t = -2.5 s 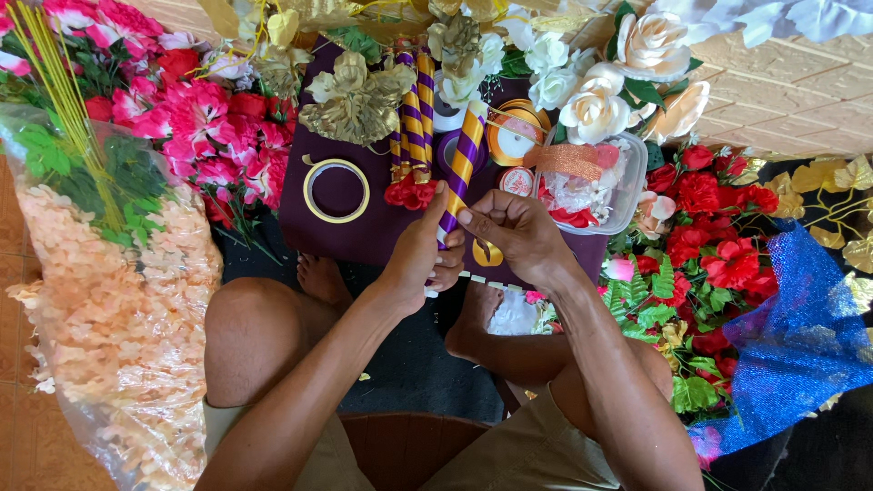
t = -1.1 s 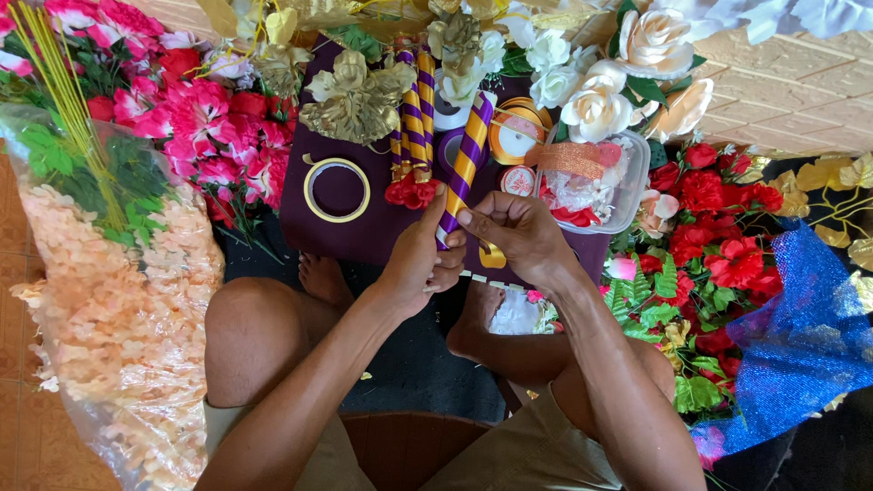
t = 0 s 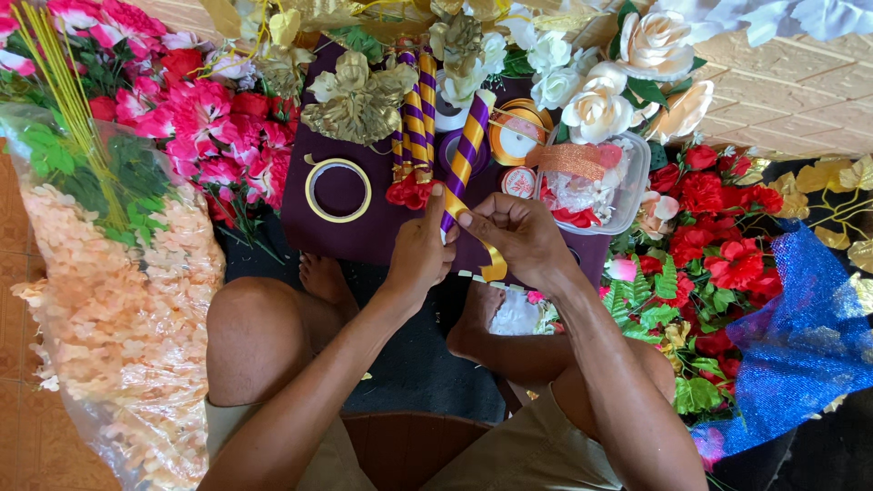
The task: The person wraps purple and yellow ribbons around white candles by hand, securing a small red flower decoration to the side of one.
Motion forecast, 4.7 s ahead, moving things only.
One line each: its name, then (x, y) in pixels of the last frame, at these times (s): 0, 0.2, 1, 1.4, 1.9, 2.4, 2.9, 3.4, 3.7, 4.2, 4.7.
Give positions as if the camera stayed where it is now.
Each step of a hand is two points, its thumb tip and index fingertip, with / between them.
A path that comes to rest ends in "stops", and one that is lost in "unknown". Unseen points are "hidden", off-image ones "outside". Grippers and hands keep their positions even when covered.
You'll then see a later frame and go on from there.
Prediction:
candle wrapped in purple and yellow ribbon: (457, 183) (459, 182) (469, 182) (456, 178) (464, 176) (461, 193) (409, 169) (429, 178) (425, 188) (428, 194) (425, 206)
left hand: (432, 209)/(448, 233) (425, 213)/(449, 233) (448, 194)/(466, 250) (435, 210)/(451, 235) (436, 198)/(445, 244) (477, 221)/(467, 225) (433, 181)/(428, 203) (454, 191)/(451, 214) (447, 187)/(447, 208) (448, 191)/(450, 206) (442, 196)/(436, 204)
right hand: (464, 220)/(465, 229) (462, 218)/(462, 226) (454, 218)/(451, 221) (459, 219)/(462, 229) (453, 219)/(450, 218) (460, 236)/(457, 240) (485, 211)/(483, 221) (453, 199)/(462, 226) (458, 204)/(470, 216) (468, 201)/(475, 216) (469, 207)/(478, 215)

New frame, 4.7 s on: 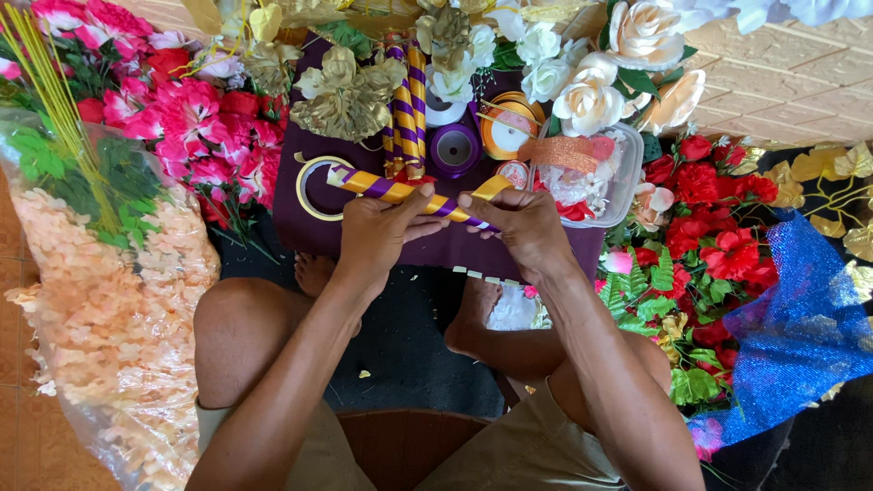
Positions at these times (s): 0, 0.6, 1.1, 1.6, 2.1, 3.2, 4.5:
left hand: (434, 190)/(428, 198) (439, 188)/(435, 195) (425, 197)/(428, 191) (443, 193)/(439, 194) (446, 190)/(441, 192) (447, 202)/(446, 189) (456, 200)/(449, 199)
right hand: (462, 201)/(471, 209) (473, 203)/(482, 209) (484, 208)/(491, 211) (473, 209)/(478, 211) (473, 200)/(483, 203) (471, 206)/(477, 216) (488, 194)/(491, 212)

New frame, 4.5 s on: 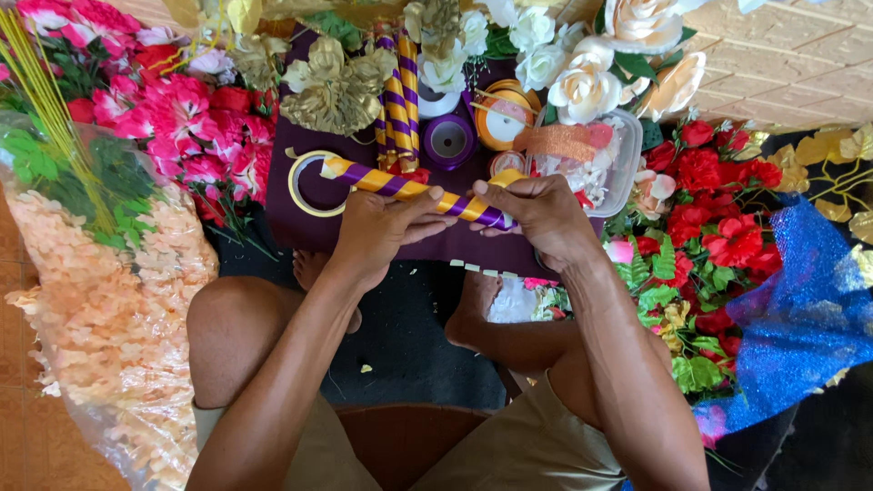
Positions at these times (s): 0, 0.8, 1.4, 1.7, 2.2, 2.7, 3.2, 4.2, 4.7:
candle wrapped in purple and yellow ribbon: (419, 194) (395, 191) (397, 196) (400, 195) (400, 199) (400, 201) (400, 204) (402, 193) (400, 194)
right hand: (481, 187)/(485, 205) (464, 193)/(472, 207) (455, 195)/(462, 206) (458, 197)/(463, 203) (460, 193)/(466, 199) (463, 201)/(466, 207) (473, 206)/(477, 207) (461, 199)/(469, 204) (472, 200)/(474, 203)

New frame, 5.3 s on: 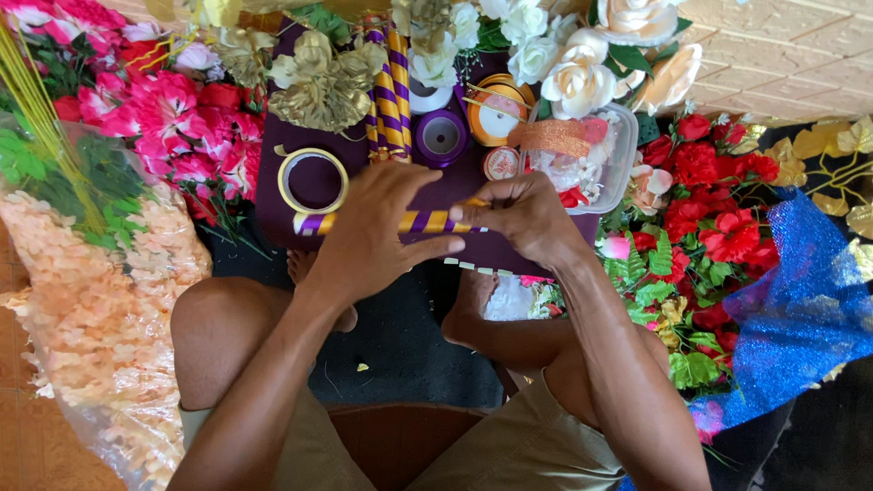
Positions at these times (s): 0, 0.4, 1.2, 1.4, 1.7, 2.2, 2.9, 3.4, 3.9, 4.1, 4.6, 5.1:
candle wrapped in purple and yellow ribbon: (391, 222) (379, 243) (382, 229) (382, 231) (378, 228) (387, 247) (396, 264) (381, 264) (378, 270) (376, 271) (378, 280) (377, 281)
small piece of tape: (452, 261) (452, 261) (452, 261) (452, 261) (452, 261) (452, 261) (452, 261) (456, 260) (459, 259) (471, 258) (435, 241) hidden
left hand: (460, 247)/(443, 188) (448, 244)/(447, 243) (448, 232)/(445, 214) (452, 230)/(439, 217) (450, 229)/(437, 209) (457, 226)/(451, 235) (442, 228)/(440, 250) (423, 227)/(415, 249) (422, 226)/(415, 248) (422, 229)/(414, 248) (435, 243)/(430, 254) (436, 244)/(431, 258)
right hand: (454, 217)/(463, 217) (444, 233)/(453, 230) (459, 210)/(460, 200) (459, 215)/(459, 201) (457, 221)/(457, 186) (458, 240)/(447, 201) (455, 229)/(461, 198) (457, 260)/(460, 249) (463, 262)/(457, 263) (480, 254)/(468, 254) (443, 239)/(433, 233) (444, 251)/(434, 244)

